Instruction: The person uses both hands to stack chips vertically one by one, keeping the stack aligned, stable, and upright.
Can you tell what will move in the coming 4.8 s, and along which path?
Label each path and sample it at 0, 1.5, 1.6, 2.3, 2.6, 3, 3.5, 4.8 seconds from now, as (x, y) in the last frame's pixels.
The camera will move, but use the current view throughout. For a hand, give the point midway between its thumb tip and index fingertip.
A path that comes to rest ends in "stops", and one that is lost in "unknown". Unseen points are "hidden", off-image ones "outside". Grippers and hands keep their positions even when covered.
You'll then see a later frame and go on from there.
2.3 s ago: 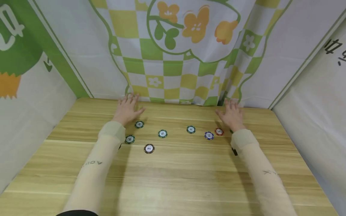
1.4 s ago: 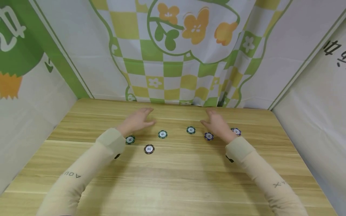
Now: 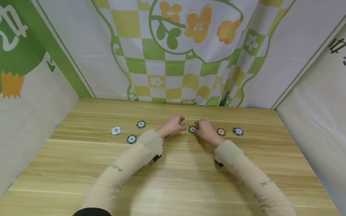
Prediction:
green poker chip: (192, 129) (192, 133) (192, 133) (190, 139) (189, 142) (187, 147) (186, 153) (183, 165)
left hand: (181, 123) (185, 132) (186, 133) (184, 139) (182, 142) (179, 148) (180, 153) (177, 164)
right hand: (189, 126) (188, 133) (188, 133) (187, 139) (186, 142) (183, 147) (182, 154) (180, 164)

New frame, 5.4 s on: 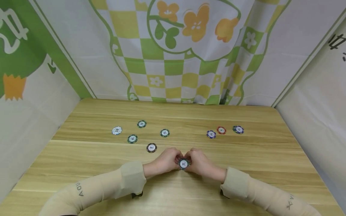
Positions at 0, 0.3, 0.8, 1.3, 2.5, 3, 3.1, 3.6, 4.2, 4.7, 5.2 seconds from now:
black poker chip: (151, 148) (151, 148) (151, 148) hidden (153, 150) (154, 152) (155, 153) (165, 157) (173, 160) (177, 161) (180, 163)
left hand: (177, 162) (177, 162) (171, 156) (159, 147) (150, 148) (152, 150) (153, 151) (162, 153) (168, 156) (171, 157) (174, 159)

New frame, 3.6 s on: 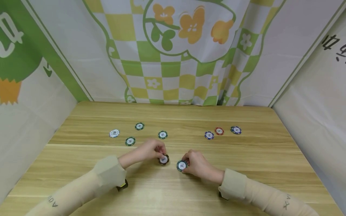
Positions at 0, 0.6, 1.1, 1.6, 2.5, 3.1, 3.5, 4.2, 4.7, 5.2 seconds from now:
black poker chip: (163, 159) (171, 162) (175, 163) (178, 165) (181, 165) stops
left hand: (160, 155) (166, 157) (169, 158) (172, 160) (173, 164) (174, 165) (174, 164) (169, 143) (164, 136) (161, 136)

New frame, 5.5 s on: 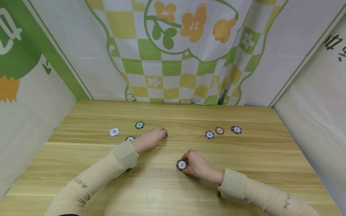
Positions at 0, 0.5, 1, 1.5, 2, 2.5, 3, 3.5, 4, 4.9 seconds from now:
green poker chip: (165, 136) (164, 137) (164, 139) (165, 145) (168, 151) (172, 156) (176, 162) (178, 164) (181, 164) (182, 164)
left hand: (160, 135) (160, 136) (160, 137) (163, 143) (166, 148) (168, 152) (171, 156) (172, 158) (173, 161) (174, 164)

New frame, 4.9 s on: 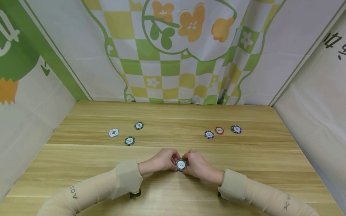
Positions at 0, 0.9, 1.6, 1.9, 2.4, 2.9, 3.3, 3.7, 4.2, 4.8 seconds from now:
left hand: (173, 164) (174, 164) (165, 159) (155, 153) (143, 142) (133, 139) (130, 140) stops

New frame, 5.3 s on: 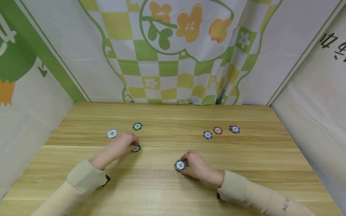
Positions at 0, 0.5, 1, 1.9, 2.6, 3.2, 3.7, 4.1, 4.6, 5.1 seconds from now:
green poker chip: (136, 148) (145, 152) (155, 156) (168, 160) (175, 163) (177, 163) (179, 164) stops
left hand: (134, 145) (143, 149) (151, 151) (163, 155) (169, 157) (171, 159) (173, 164) stops

